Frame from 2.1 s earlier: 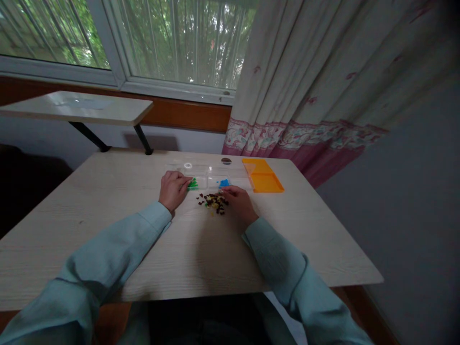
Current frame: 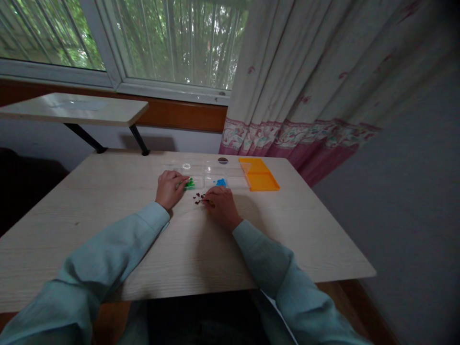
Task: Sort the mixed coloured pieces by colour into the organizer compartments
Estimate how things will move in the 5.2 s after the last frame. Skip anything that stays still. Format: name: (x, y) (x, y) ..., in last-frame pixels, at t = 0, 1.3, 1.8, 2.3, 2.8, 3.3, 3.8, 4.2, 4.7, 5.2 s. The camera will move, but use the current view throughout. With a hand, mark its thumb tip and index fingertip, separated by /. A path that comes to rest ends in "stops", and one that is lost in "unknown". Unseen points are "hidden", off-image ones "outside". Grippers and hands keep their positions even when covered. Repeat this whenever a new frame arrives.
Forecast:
small green piece: hidden (204, 194) (194, 183) (189, 180) hidden hidden hidden hidden hidden hidden
left hand: (188, 181)/(189, 178) (206, 196)/(207, 192) (194, 186)/(195, 183) (188, 180)/(189, 178) (189, 181)/(190, 179) (189, 181)/(190, 179) (188, 181)/(189, 179) (186, 180)/(189, 177) (213, 193)/(213, 187) (208, 191)/(208, 189)
right hand: (203, 202)/(204, 202) (209, 192)/(207, 196) (220, 197)/(218, 198) (220, 199)/(219, 199) (219, 199)/(218, 199) (219, 198)/(218, 198) (217, 198)/(217, 198) (219, 189)/(219, 191) (214, 189)/(214, 194) (210, 191)/(207, 194)

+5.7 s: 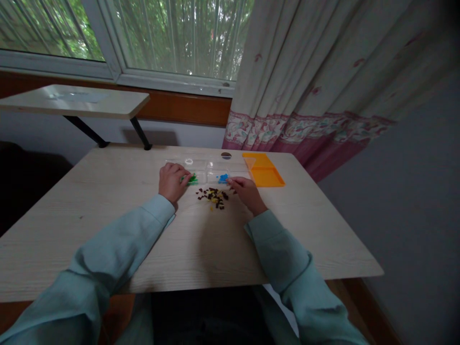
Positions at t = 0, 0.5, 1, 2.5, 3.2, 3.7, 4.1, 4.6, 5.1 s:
left hand: (192, 176)/(191, 176) (193, 179)/(199, 173) (197, 193)/(203, 191) (210, 201)/(211, 189) (210, 198)/(211, 196) (208, 198)/(210, 197) (215, 209)/(212, 198) (213, 207)/(212, 196) (208, 199)/(209, 196)
right hand: (228, 180)/(226, 182) (230, 189)/(226, 187) (222, 194)/(212, 190) (225, 198)/(219, 193) (227, 194)/(222, 194) (229, 197)/(222, 194) (224, 201)/(217, 199) (221, 202)/(215, 196) (221, 196)/(217, 195)

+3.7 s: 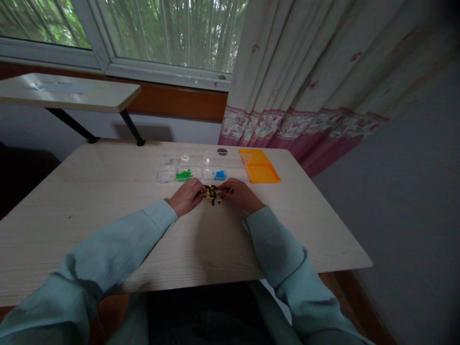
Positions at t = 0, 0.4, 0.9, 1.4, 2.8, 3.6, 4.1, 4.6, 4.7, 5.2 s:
small yellow piece: hidden hidden hidden hidden (209, 188) (237, 172) (238, 171) hidden hidden hidden
left hand: (204, 194)/(206, 193) (211, 206)/(207, 194) (209, 204)/(208, 192) (203, 195)/(205, 193) (206, 192)/(206, 187) (201, 187)/(205, 184) (200, 187)/(204, 185) (206, 201)/(207, 196) stops
right hand: (225, 193)/(218, 191) (220, 197)/(213, 195) (217, 199)/(211, 192) (217, 192)/(213, 191) (209, 187)/(208, 191) (239, 169)/(239, 172) (241, 170)/(239, 172) (218, 186)/(215, 187) stops

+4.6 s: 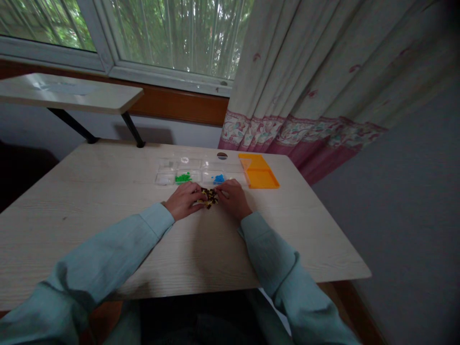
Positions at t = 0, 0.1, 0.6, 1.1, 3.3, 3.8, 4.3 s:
left hand: (205, 206)/(206, 200) (205, 205)/(206, 201) (205, 203)/(203, 202) (199, 188)/(198, 192) unknown
right hand: (217, 190)/(214, 192) (216, 191)/(214, 192) (215, 192)/(213, 194) (207, 196)/(204, 191) (238, 177)/(236, 178) (218, 204)/(217, 203) (218, 202)/(216, 202)

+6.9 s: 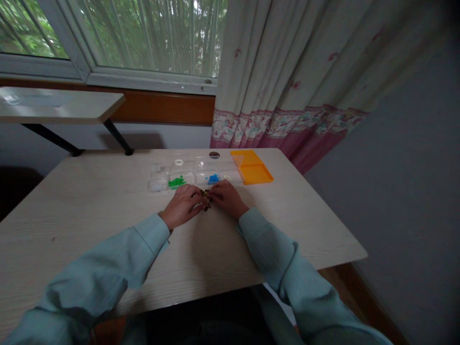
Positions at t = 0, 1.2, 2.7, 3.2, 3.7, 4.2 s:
small yellow piece: hidden hidden hidden (199, 196) (227, 178) (230, 177)
left hand: (204, 206)/(207, 204) (203, 204)/(202, 202) (200, 193)/(195, 198) (199, 193)/(196, 200) (194, 189)/(195, 196) (191, 189)/(192, 193)
right hand: (209, 196)/(207, 196) (210, 197)/(209, 195) (202, 197)/(200, 194) (200, 197)/(198, 197) (227, 177)/(226, 179) (233, 176)/(232, 177)

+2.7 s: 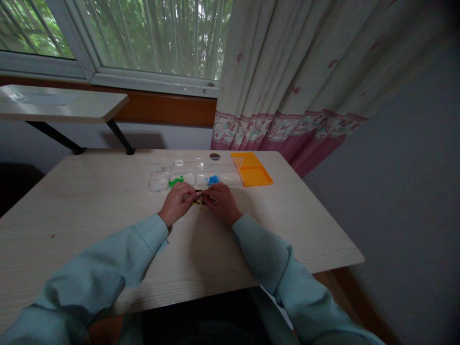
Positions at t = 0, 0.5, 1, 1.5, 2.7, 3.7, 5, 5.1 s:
small yellow piece: hidden (198, 196) (226, 179) (229, 179) hidden hidden hidden hidden
right hand: (201, 198)/(199, 195) (200, 198)/(197, 197) (226, 179)/(226, 180) (232, 178)/(231, 179) (219, 182)/(218, 185) (218, 182)/(217, 185) (200, 195)/(198, 193) (200, 195)/(198, 194)

